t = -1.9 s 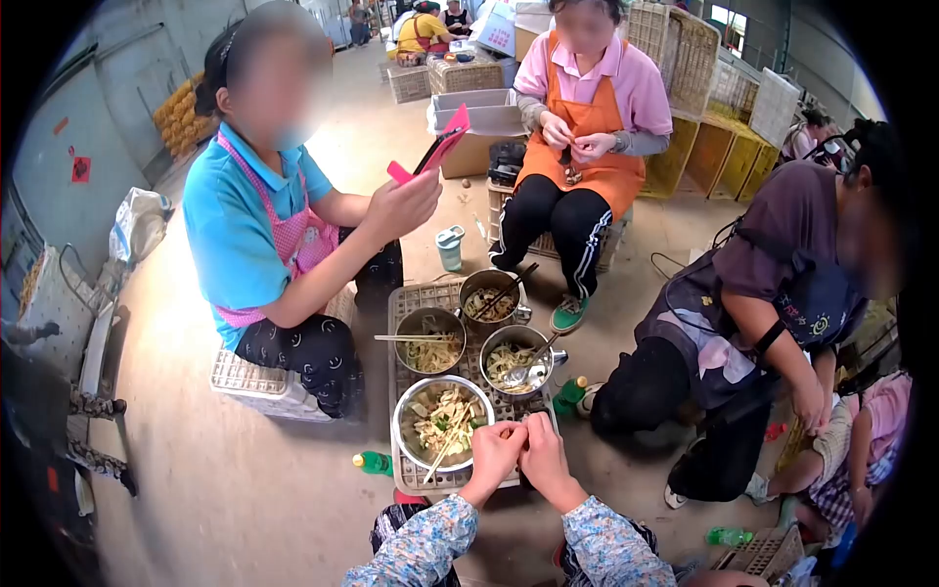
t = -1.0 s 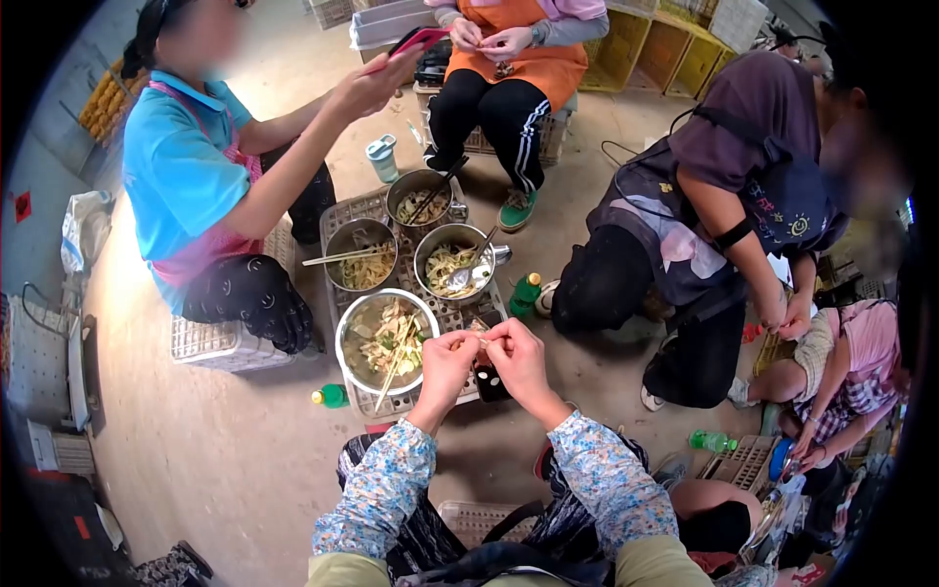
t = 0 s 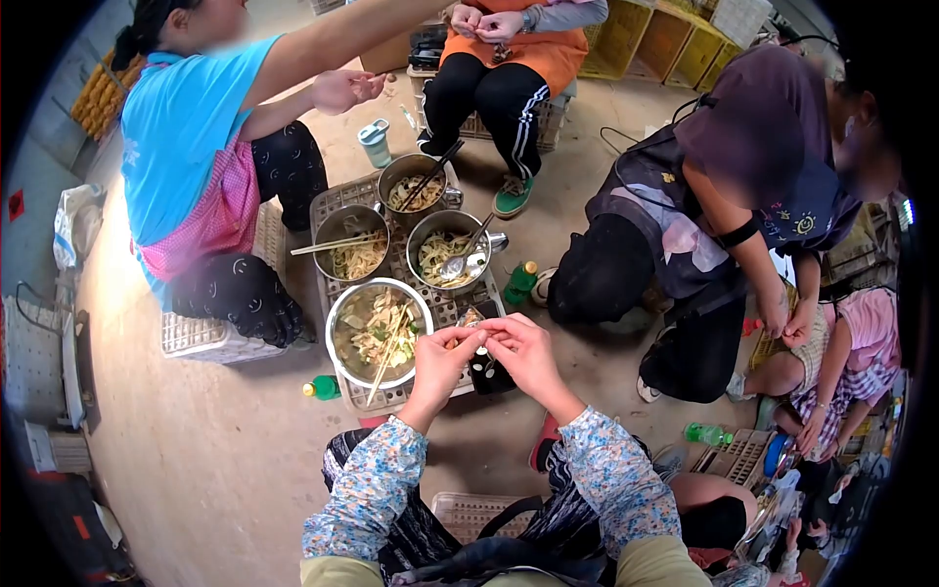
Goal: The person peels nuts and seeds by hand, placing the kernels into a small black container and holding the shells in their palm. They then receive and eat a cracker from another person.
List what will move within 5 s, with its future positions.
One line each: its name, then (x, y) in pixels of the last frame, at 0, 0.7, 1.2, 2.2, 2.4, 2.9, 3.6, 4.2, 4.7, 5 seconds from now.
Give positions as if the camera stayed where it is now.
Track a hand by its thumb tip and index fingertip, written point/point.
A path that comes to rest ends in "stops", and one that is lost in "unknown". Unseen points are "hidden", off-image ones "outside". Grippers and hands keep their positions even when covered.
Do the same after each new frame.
left hand: (484, 334)/(481, 332) (476, 335)/(478, 340) (473, 331)/(476, 332) (453, 310)/(480, 293) (444, 308)/(481, 286) unknown
right hand: (488, 339)/(484, 327) (487, 343)/(478, 329) (490, 343)/(485, 330) (557, 552)/(535, 551) (508, 338)/(505, 320) (482, 356)/(480, 331) (463, 362)/(452, 340) (490, 330)/(484, 305) (488, 344)/(479, 324) (485, 345)/(478, 329)

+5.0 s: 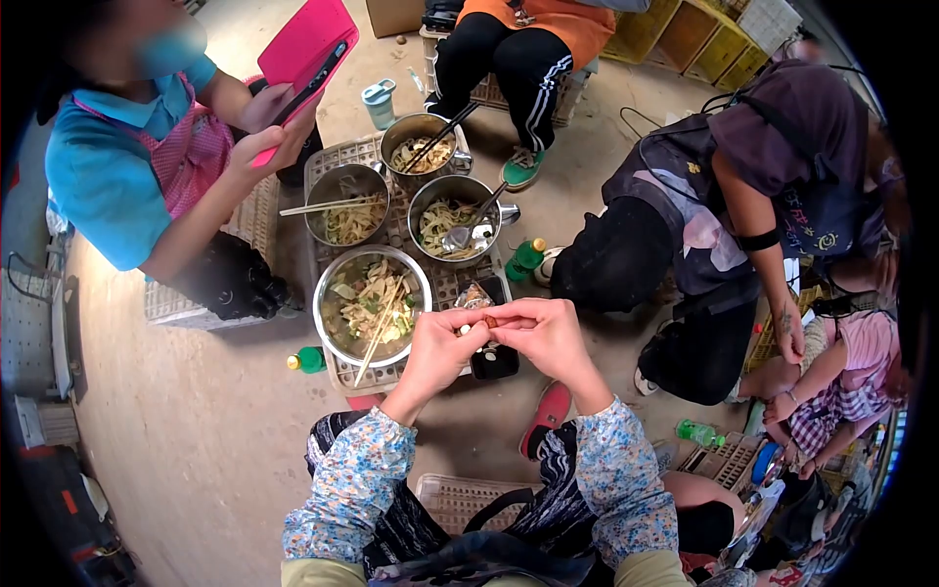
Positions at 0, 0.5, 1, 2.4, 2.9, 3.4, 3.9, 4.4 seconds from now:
handful of mixed nuts and seeds: (464, 330) (457, 323) (456, 326) (451, 321) (448, 318) (451, 322) (447, 320) (458, 327)
left hand: (481, 329)/(494, 315) (483, 314)/(486, 308) (480, 322)/(480, 314) (481, 311)/(485, 312) (477, 307)/(485, 309) (486, 311)/(484, 303) (477, 305)/(481, 310) (438, 289)/(476, 282)
right hand: (494, 330)/(487, 311) (496, 324)/(493, 308) (488, 327)/(488, 314) (495, 322)/(493, 306) (503, 310)/(494, 299) (492, 316)/(489, 302) (490, 317)/(489, 295) (584, 579)/(564, 582)

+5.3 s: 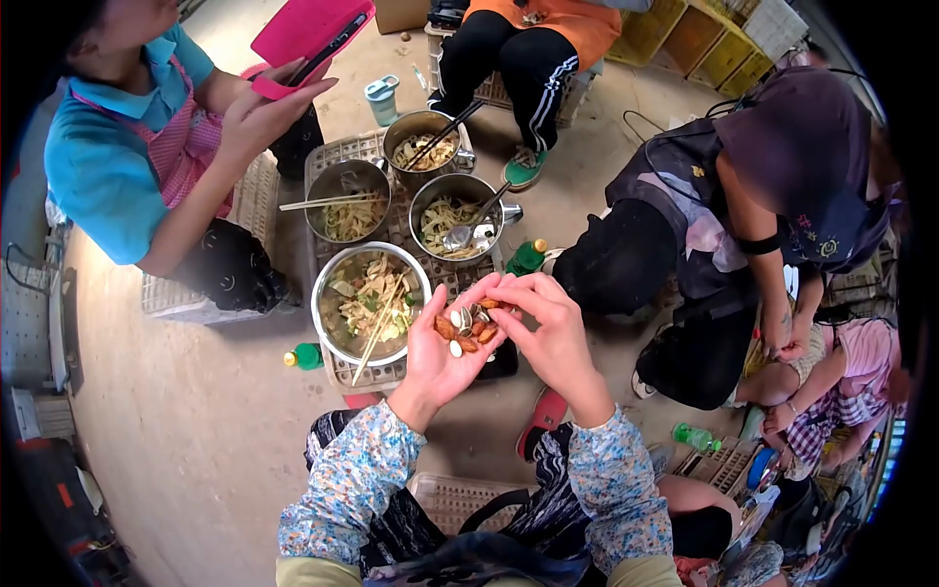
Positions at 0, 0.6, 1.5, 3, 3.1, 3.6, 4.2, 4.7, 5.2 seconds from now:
left hand: (442, 284)/(494, 274) (474, 300)/(494, 295) (489, 310)/(496, 301) (481, 311)/(495, 307) (474, 309)/(488, 309) (482, 324)/(487, 318) (481, 319)/(483, 316) (504, 335)/(492, 331) (512, 334)/(493, 329)
right hand: (501, 314)/(500, 292) (507, 311)/(503, 288) (498, 323)/(491, 301) (504, 316)/(501, 306) (506, 318)/(499, 304) (497, 336)/(482, 321) (507, 335)/(504, 330) (500, 339)/(501, 334) (489, 341)/(496, 336)

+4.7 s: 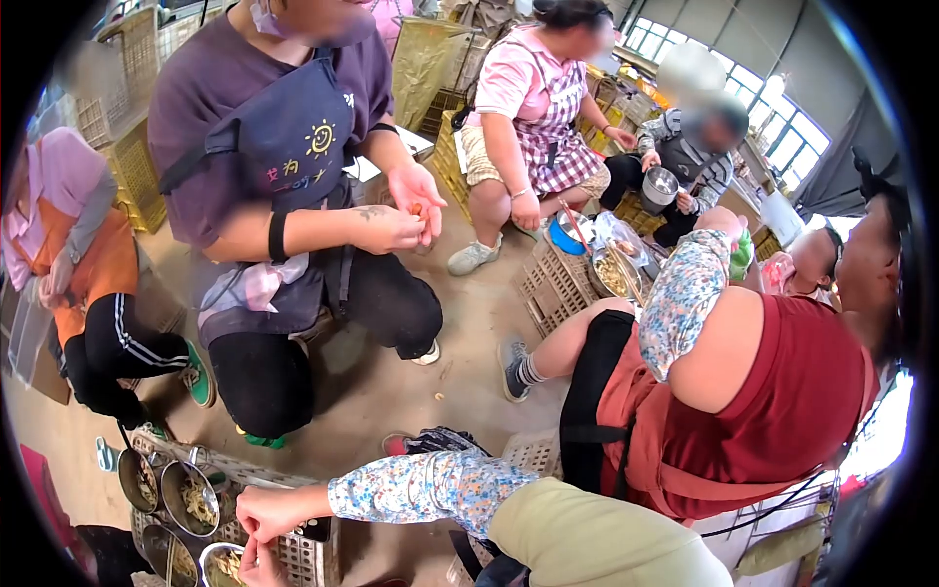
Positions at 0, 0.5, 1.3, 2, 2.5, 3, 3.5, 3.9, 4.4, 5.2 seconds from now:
left hand: (253, 540)/(259, 538) (248, 541)/(253, 539) (237, 536)/(249, 533) (238, 537)/(250, 535) (243, 531)/(255, 542) (245, 530)/(260, 539) (250, 544)/(250, 536) (249, 541)/(250, 529) (253, 536)/(252, 529) (230, 549)/(233, 527)
right hand: (262, 538)/(261, 534) (265, 543)/(265, 536) (262, 541)/(263, 530) (252, 538)/(257, 527) (263, 546)/(257, 537) (261, 538)/(259, 534) (259, 538)/(253, 535) (256, 538)/(255, 531) (252, 532)/(250, 528) outside

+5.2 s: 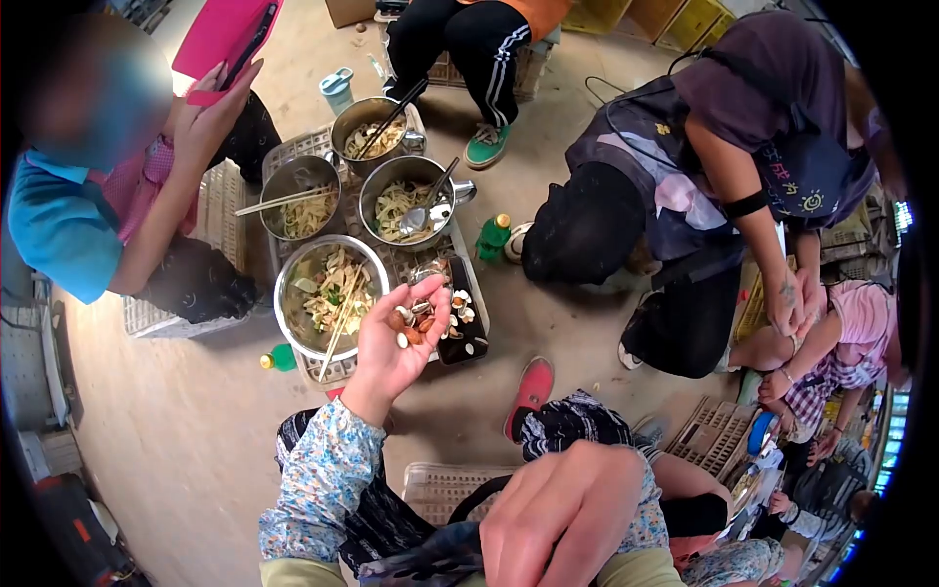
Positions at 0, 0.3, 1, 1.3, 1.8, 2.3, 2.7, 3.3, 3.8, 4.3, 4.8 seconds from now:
brown almond: hidden (443, 323) (440, 322) (437, 308) (450, 283) (443, 285) (444, 288) (440, 295) (441, 308) stops
left hand: (404, 284)/(436, 278) (400, 280)/(449, 267) (398, 278)/(446, 257) (397, 278)/(443, 259) (424, 288)/(441, 273) (436, 293)/(440, 283) (437, 295)/(440, 287) (440, 300)/(442, 295) (436, 313)/(435, 309) (439, 309)/(441, 305) (443, 314)/(442, 302)
right hand: outside (472, 325)/(464, 306) (447, 333)/(442, 311) (451, 320)/(445, 301) (458, 289)/(453, 269) (450, 304)/(443, 274) (450, 303)/(442, 275) (453, 305)/(440, 284) (450, 317)/(442, 299) stops

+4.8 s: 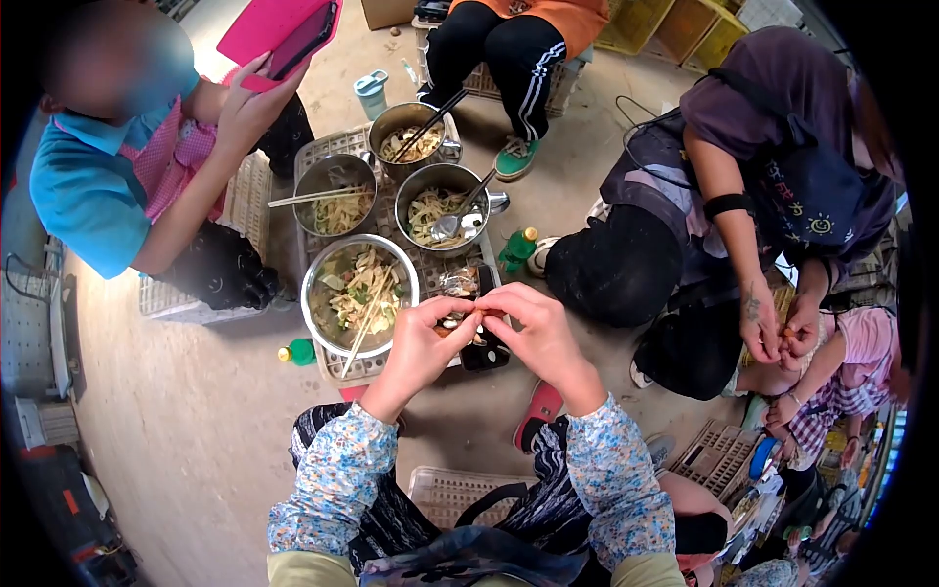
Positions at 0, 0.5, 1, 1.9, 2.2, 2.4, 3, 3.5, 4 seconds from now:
handful of mixed nuts and seeds: (448, 324) (444, 323) (438, 319) (430, 314) (442, 319) (443, 321) (435, 316) hidden hidden
left hand: (476, 317)/(475, 306) (467, 314)/(469, 310) (466, 312)/(472, 306) (451, 307)/(465, 308) (468, 312)/(470, 301) (473, 317)/(471, 306) (461, 308)/(468, 303) (459, 304)/(456, 300) (462, 296)/(467, 301)

